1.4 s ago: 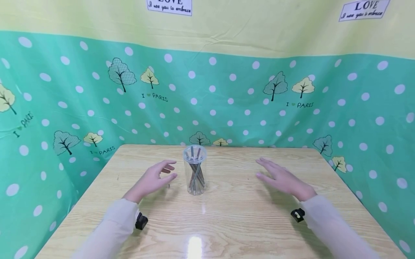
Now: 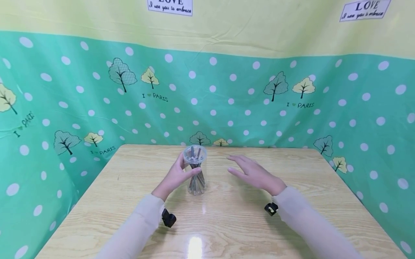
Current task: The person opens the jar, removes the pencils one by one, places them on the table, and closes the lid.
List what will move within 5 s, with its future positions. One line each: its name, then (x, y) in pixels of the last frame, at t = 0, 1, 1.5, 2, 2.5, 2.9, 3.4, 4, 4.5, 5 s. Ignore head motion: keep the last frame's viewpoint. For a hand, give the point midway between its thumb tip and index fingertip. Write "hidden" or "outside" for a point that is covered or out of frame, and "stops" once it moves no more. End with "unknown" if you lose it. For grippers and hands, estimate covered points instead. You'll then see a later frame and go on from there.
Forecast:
right hand: (226, 163) (193, 154) (188, 155) stops

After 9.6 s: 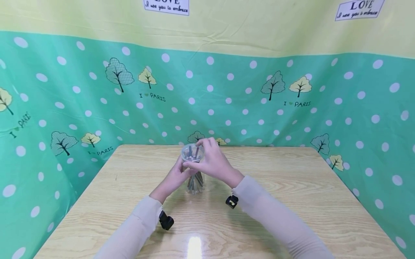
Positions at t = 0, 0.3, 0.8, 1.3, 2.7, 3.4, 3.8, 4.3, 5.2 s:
clear round plastic jar lid: (193, 153) (193, 153) (193, 152) (193, 153) (193, 151) (193, 151) (199, 154) (205, 162) (210, 183)
right hand: (188, 156) (188, 156) (189, 155) (188, 151) (187, 150) (189, 150) (194, 154) (201, 160) (205, 183)

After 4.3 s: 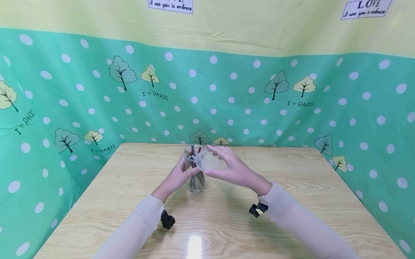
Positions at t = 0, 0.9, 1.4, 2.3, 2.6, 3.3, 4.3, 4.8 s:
clear round plastic jar lid: (207, 162) (212, 183) (209, 193) (205, 205) stops
right hand: (203, 159) (207, 183) (204, 193) (199, 205) (200, 207) (200, 203) (209, 164) (206, 157)

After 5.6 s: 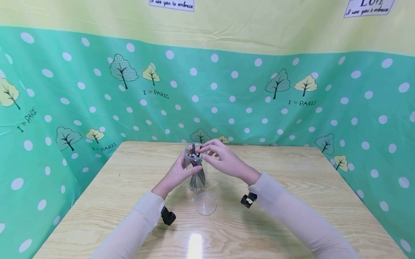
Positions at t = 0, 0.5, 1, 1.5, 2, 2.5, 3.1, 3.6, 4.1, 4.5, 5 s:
teal green pencil: hidden hidden hidden hidden (199, 162) (202, 154) (208, 145) (215, 139) (225, 131) (236, 137) (239, 149)
right hand: (198, 156) (198, 156) (198, 157) (198, 153) (204, 143) (211, 134) (223, 125) (231, 119) (243, 111) (247, 111) (245, 121)

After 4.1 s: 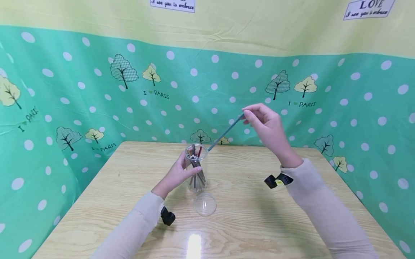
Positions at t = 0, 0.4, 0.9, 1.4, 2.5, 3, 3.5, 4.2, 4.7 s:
teal green pencil: (226, 132) (236, 137) (239, 149) (239, 164) (237, 185) (236, 188) (237, 190) stops
right hand: (243, 112) (248, 112) (245, 121) (239, 135) (231, 158) (231, 163) (230, 168) stops

